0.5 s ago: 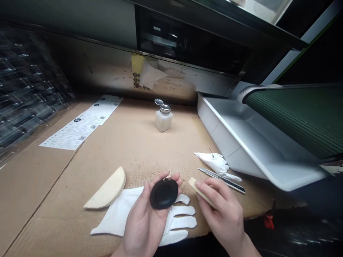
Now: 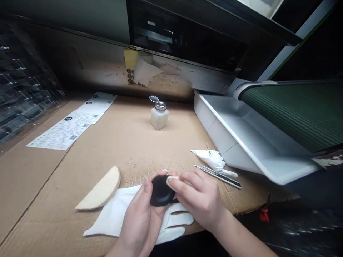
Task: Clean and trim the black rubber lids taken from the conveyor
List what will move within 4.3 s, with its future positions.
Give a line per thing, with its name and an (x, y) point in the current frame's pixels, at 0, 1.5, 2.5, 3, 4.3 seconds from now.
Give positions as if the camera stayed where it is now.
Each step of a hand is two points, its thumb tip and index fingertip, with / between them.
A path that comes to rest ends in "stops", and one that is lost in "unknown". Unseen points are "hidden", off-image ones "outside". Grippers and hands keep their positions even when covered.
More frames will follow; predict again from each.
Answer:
cream half-round felt pad: (173, 182) (174, 208) (202, 176) (174, 184) (177, 203)
right hand: (180, 188)/(170, 183) (179, 216)/(169, 213) (202, 177)/(197, 168) (181, 190)/(174, 183) (183, 207)/(175, 204)

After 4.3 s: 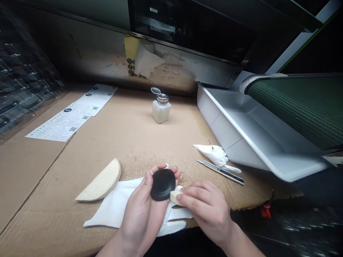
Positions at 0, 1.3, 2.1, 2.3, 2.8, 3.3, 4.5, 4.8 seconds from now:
cream half-round felt pad: (177, 197) (171, 197) (171, 199) (162, 198) (216, 181) (154, 192) (179, 180) (161, 178)
left hand: (151, 170)/(165, 166) (152, 174)/(174, 173) (153, 173)/(173, 172) (153, 172)/(172, 171) (144, 170)/(170, 170) (144, 171)/(168, 169) (144, 172)/(164, 166) (145, 171)/(166, 166)
right hand: (184, 201)/(176, 198) (180, 194)/(168, 196) (176, 193)/(168, 200) (171, 193)/(162, 196) (212, 179)/(212, 170) (162, 201)/(155, 189) (177, 180)/(172, 173) (170, 183)/(164, 177)

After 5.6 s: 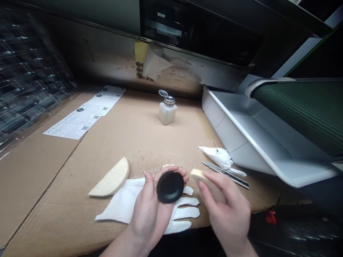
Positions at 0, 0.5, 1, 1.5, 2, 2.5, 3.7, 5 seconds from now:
black rubber lid: (170, 187) (163, 189) (172, 186) (172, 186) (173, 182) (169, 183) (171, 187) (171, 183)
cream half-round felt pad: (206, 184) (162, 173) (190, 188) (186, 194) (165, 192) (166, 183) (209, 187) (180, 178)
left hand: (150, 169)/(174, 169) (151, 170)/(173, 168) (150, 168)/(176, 168) (151, 168)/(177, 168) (152, 169)/(178, 170) (153, 170)/(177, 169) (151, 168)/(176, 166) (160, 169)/(174, 167)
right hand: (201, 182)/(200, 175) (169, 187)/(163, 178) (194, 190)/(189, 185) (192, 198)/(186, 192) (173, 197)/(166, 190) (174, 194)/(166, 188) (209, 192)/(206, 185) (190, 187)/(182, 178)

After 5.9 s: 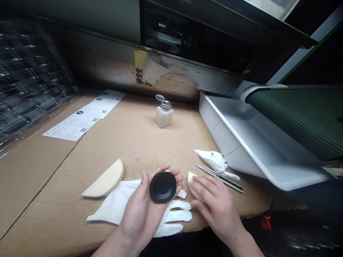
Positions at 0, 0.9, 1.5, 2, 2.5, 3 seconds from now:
black rubber lid: (163, 187) (169, 208) (168, 211) (169, 212) (170, 209) (169, 208)
silver and black utility knife: (221, 178) (216, 204) (241, 209) (245, 210) (246, 209) (245, 207)
left hand: (147, 171)/(166, 167) (177, 217)/(173, 187) (175, 223)/(173, 189) (175, 224)/(174, 190) (176, 224)/(175, 190) (176, 221)/(175, 188)
right hand: (197, 194)/(192, 181) (221, 204)/(209, 196) (224, 216)/(208, 204) (222, 221)/(208, 207) (223, 220)/(217, 222) (221, 220)/(219, 225)

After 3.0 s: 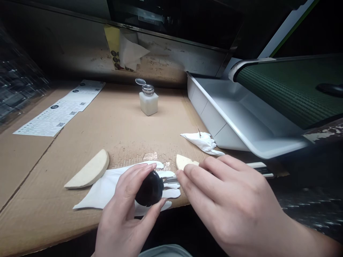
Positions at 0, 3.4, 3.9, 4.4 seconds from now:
black rubber lid: (149, 188) hidden (145, 178) (147, 176)
silver and black utility knife: (214, 175) (204, 160) stops
crumpled white glove rag: (201, 141) (132, 82) (135, 156) (156, 139)
right hand: (194, 191)/(194, 196) (141, 89)/(141, 92) (140, 157)/(146, 161) (161, 143)/(159, 147)

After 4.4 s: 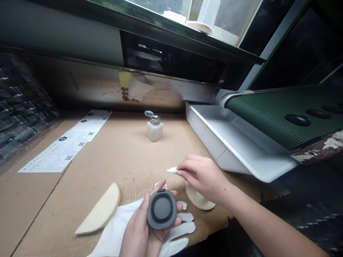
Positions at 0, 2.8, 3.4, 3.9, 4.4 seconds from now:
black rubber lid: (162, 209) (73, 179) stops
black rubber lid: (297, 120) (294, 106) (170, 208) (163, 201) (161, 203)
silver and black utility knife: (216, 187) (216, 187) (216, 187) (216, 187) (201, 182)
crumpled white glove rag: (173, 171) (295, 94) (163, 188) (193, 152) (201, 163)
left hand: (158, 194)/(164, 185) (142, 173)/(139, 162) (165, 189)/(178, 195) (157, 189)/(162, 180) (149, 190)/(161, 182)
right hand: (177, 173)/(175, 178) (302, 99)/(300, 103) (173, 186)/(177, 194) (201, 151)/(203, 158) (201, 179)/(195, 179)

